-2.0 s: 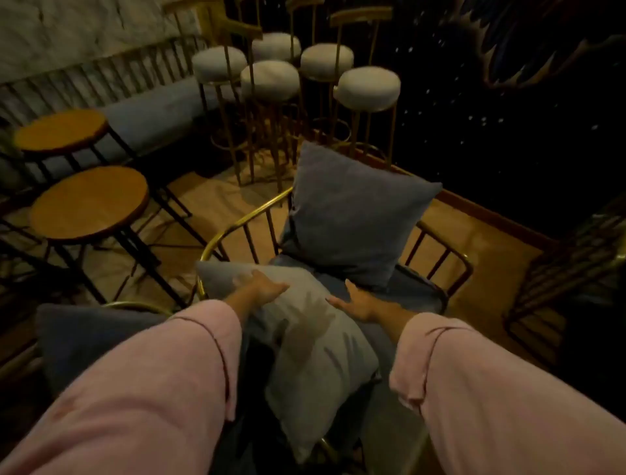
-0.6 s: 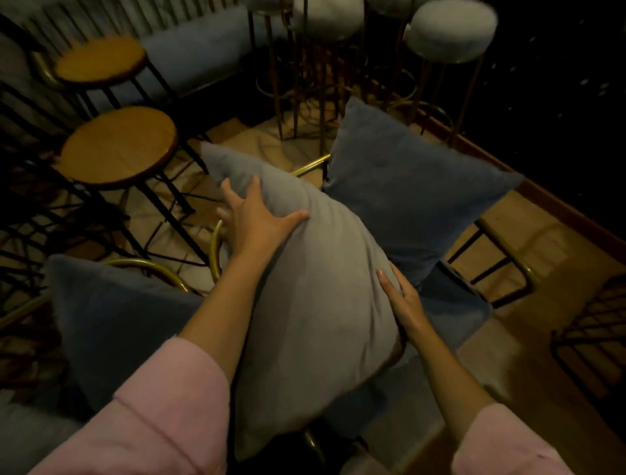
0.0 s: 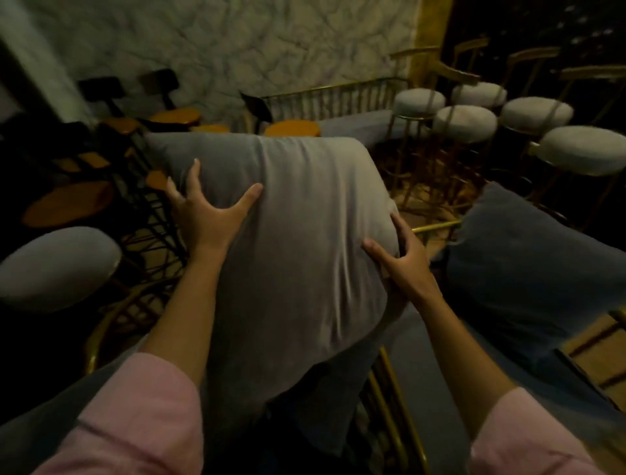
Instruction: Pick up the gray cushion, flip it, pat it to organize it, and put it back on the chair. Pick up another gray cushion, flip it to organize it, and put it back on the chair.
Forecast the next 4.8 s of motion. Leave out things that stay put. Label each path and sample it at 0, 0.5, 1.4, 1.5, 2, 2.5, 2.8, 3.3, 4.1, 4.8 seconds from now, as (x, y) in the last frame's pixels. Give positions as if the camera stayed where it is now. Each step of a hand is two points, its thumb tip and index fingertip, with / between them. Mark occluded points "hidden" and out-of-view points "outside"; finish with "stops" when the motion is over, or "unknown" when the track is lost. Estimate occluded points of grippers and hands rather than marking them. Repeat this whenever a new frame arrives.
light gray velvet cushion: (293, 260) (201, 321) (218, 311) stops
dark blue-gray cushion: (533, 274) (533, 274) (533, 274) (533, 274) (527, 260) (525, 262) (525, 266) (510, 349) (490, 363) (483, 353)
left hand: (258, 184)/(197, 161) (131, 312)/(57, 310) (388, 271)/(362, 247) (426, 269)/(399, 247) (478, 238)/(449, 237) (489, 237)/(472, 232) (485, 233)/(477, 246) (467, 314)/(439, 317) (481, 374)/(436, 366) (361, 379)/(336, 378)
right hand: (364, 241)/(392, 209) (227, 298)/(254, 256) (487, 281)/(504, 279) (539, 288)/(560, 292) (560, 267)/(620, 276) (561, 292)/(612, 300) (581, 283)/(624, 290) (569, 311)/(582, 302) (526, 348)/(531, 326) (426, 307)/(404, 267)

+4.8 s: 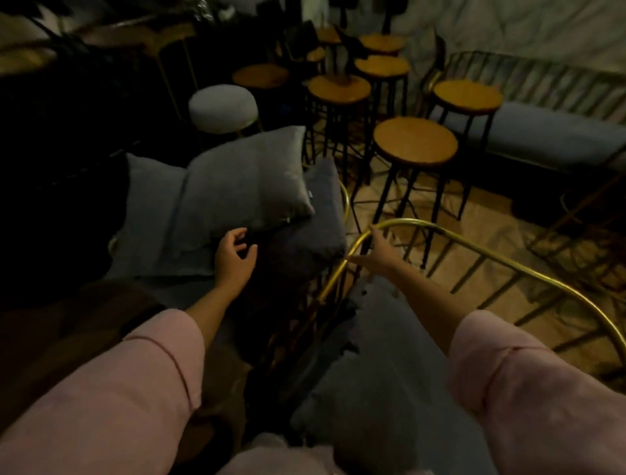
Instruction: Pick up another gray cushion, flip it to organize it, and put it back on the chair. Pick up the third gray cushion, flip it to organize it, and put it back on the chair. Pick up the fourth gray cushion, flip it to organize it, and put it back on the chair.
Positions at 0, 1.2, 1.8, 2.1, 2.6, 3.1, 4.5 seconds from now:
light gray velvet cushion: (243, 191) (253, 192) (372, 192) (468, 218) (503, 233) (472, 272) (478, 253)
dark blue-gray cushion: (303, 240) (303, 240) (303, 240) (303, 240) (303, 240) (303, 240) (294, 225)
left hand: (252, 247)/(242, 234) (179, 159)/(183, 189) (307, 132)/(304, 143) (427, 162)/(392, 145) (486, 215)/(434, 173) (446, 265)/(415, 244) (252, 247)/(252, 260)
right hand: (347, 257)/(369, 224) (275, 146)/(299, 153) (466, 148)/(472, 169) (558, 206)/outside (577, 244)/outside (515, 291)/(573, 296) (295, 204)/(338, 198)

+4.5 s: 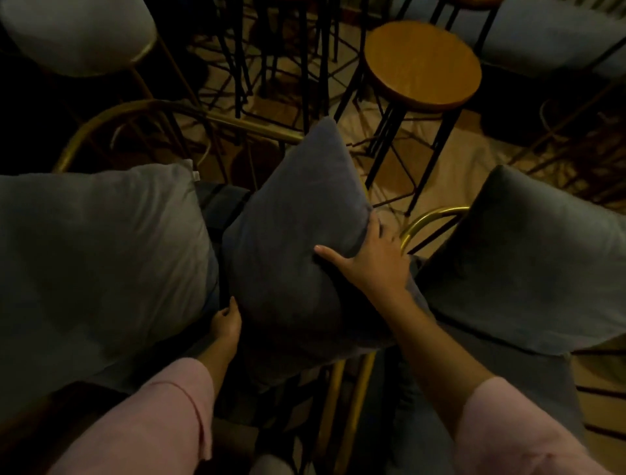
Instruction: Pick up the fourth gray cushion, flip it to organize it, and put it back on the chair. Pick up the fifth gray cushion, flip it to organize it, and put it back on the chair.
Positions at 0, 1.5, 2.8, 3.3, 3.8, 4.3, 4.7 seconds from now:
dark blue-gray cushion: (303, 260) outside (535, 464) stops
light gray velvet cushion: (98, 269) (98, 269) (98, 269) (98, 269) (113, 268) (185, 315) (208, 313)
left hand: (234, 296)/(236, 308) (478, 417)/(436, 388) (144, 325)/(99, 287) (35, 271)/outside (31, 278)/outside (112, 299)/(78, 245) (154, 342)/(135, 274)
right hand: (315, 246)/(374, 209) outside (298, 337)/(334, 295) (158, 272)/(230, 257) (143, 236)/(197, 237) (185, 325)/(257, 313) (188, 351)/(265, 315)

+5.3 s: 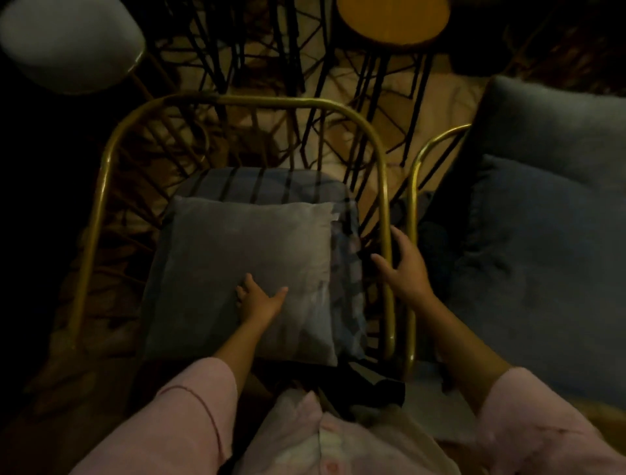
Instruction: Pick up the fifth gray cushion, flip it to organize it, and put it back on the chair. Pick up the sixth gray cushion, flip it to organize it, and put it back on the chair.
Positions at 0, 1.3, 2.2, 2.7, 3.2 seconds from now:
dark blue-gray cushion: (548, 284) outside (249, 123) (211, 90) (223, 108)
left hand: (291, 288)/(249, 275) (529, 219)/(456, 224) (153, 100)/(129, 116) (156, 84)/(159, 110) (198, 148)/(177, 147)
right hand: (376, 256)/(396, 229) outside (355, 79)/(361, 113) (293, 87)/(320, 106) (293, 154)/(314, 145)

